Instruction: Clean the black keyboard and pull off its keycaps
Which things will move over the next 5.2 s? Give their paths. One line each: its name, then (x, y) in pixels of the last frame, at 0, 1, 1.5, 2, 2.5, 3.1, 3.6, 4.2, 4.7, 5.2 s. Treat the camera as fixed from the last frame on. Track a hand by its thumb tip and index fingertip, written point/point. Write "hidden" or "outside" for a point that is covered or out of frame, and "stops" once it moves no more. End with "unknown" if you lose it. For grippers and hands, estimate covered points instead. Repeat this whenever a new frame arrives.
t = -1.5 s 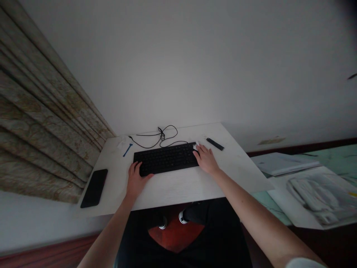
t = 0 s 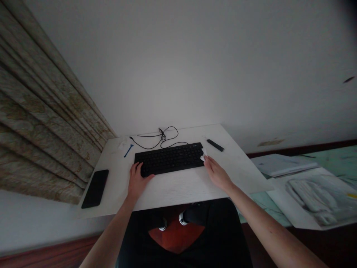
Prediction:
white cleaning wipe: (204, 155) (154, 150) (134, 158) (158, 161) (154, 156) (187, 157) (192, 155) (185, 150) (189, 149) (193, 149)
left hand: (152, 174)/(143, 163) (150, 174)/(142, 162) (130, 174)/(129, 168) (133, 172)/(135, 166) (142, 174)/(142, 163) (143, 171)/(142, 163) (150, 172)/(144, 162) stops
right hand: (205, 164)/(202, 157) (147, 160)/(151, 153) (134, 169)/(133, 163) (159, 179)/(156, 169) (149, 170)/(151, 161) (185, 170)/(184, 161) (186, 166)/(187, 158) (180, 158)/(184, 150) unknown

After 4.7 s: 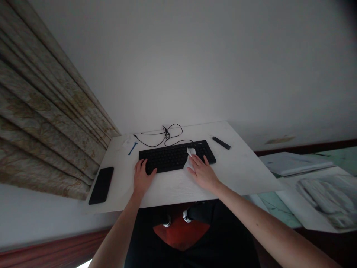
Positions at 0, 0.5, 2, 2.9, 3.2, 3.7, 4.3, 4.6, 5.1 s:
white cleaning wipe: (194, 147) (198, 146) (191, 144) (191, 145) (193, 151) (191, 152) (188, 147) (207, 142) (191, 146)

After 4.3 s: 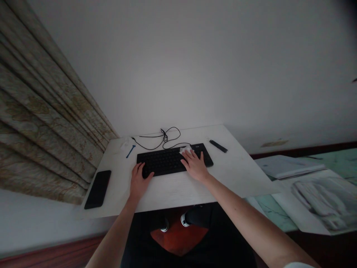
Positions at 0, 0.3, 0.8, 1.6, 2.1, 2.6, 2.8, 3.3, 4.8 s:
white cleaning wipe: (186, 150) (205, 145) (189, 149) (200, 148) (198, 151) (201, 160) (198, 152) (201, 158) (202, 147)
right hand: (182, 160)/(182, 153) (198, 152)/(200, 147) (185, 160)/(186, 153) (195, 156)/(197, 150) (194, 162)/(194, 154) (199, 173)/(197, 164) (196, 162)/(195, 155) (200, 171)/(198, 161) (200, 156)/(200, 149)

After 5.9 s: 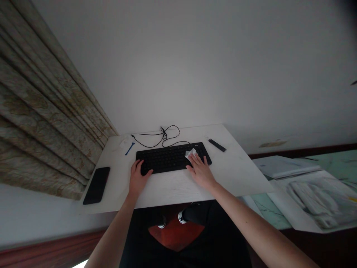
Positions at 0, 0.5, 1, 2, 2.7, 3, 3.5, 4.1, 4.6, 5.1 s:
white cleaning wipe: (191, 154) (149, 151) (149, 150) (180, 144) (153, 149) (134, 155) (147, 167) (149, 165) (199, 158) (196, 158)
left hand: (150, 170)/(144, 160) (134, 170)/(136, 163) (136, 169)/(136, 162) (142, 175)/(137, 165) (141, 176)/(135, 164) (134, 177)/(130, 162) (134, 172)/(136, 166) (141, 175)/(142, 166) (147, 176)/(150, 167) (175, 174)/(177, 165)
right hand: (187, 167)/(187, 157) (144, 161)/(147, 154) (144, 160)/(146, 153) (177, 154)/(177, 148) (149, 157)/(150, 152) (130, 166)/(132, 161) (149, 185)/(147, 173) (145, 182)/(147, 170) (197, 172)/(195, 162) (194, 171)/(193, 162)

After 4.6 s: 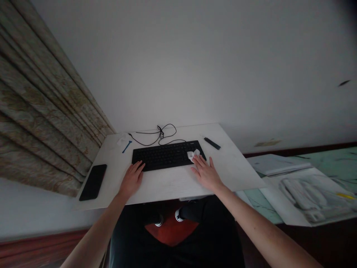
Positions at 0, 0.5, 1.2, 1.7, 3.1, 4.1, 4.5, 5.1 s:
white cleaning wipe: (194, 155) (191, 155) (197, 140) (201, 154) (132, 154) (192, 151) (165, 155) (140, 149)
left hand: (143, 173)/(147, 164) (171, 171)/(173, 162) (168, 170)/(172, 161) (166, 169)/(170, 161) (137, 172)/(130, 159) (137, 171)/(134, 160) stops
right hand: (191, 168)/(190, 159) (189, 167)/(188, 159) (192, 146)/(192, 142) (200, 164)/(198, 156) (128, 165)/(129, 159) (188, 162)/(188, 155) (160, 169)/(161, 160) (135, 160)/(138, 154)

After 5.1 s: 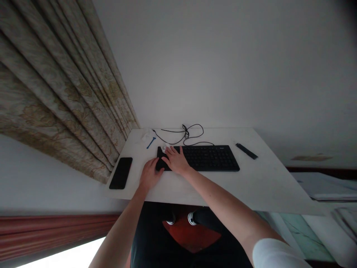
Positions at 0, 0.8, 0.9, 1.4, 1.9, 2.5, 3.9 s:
white cleaning wipe: (166, 147) (168, 152) (164, 148) (186, 147) (223, 147) (170, 160) (212, 176)
left hand: (161, 169)/(159, 158) (158, 167)/(158, 159) (159, 168)/(158, 159) (162, 168)/(160, 159) (168, 168)/(166, 160) (165, 169)/(165, 160) (211, 182)/(213, 168)
right hand: (162, 158)/(163, 152) (165, 164)/(164, 156) (161, 159)/(161, 152) (183, 155)/(182, 149) (220, 155)/(217, 150) (166, 175)/(164, 165) (215, 174)/(214, 168)

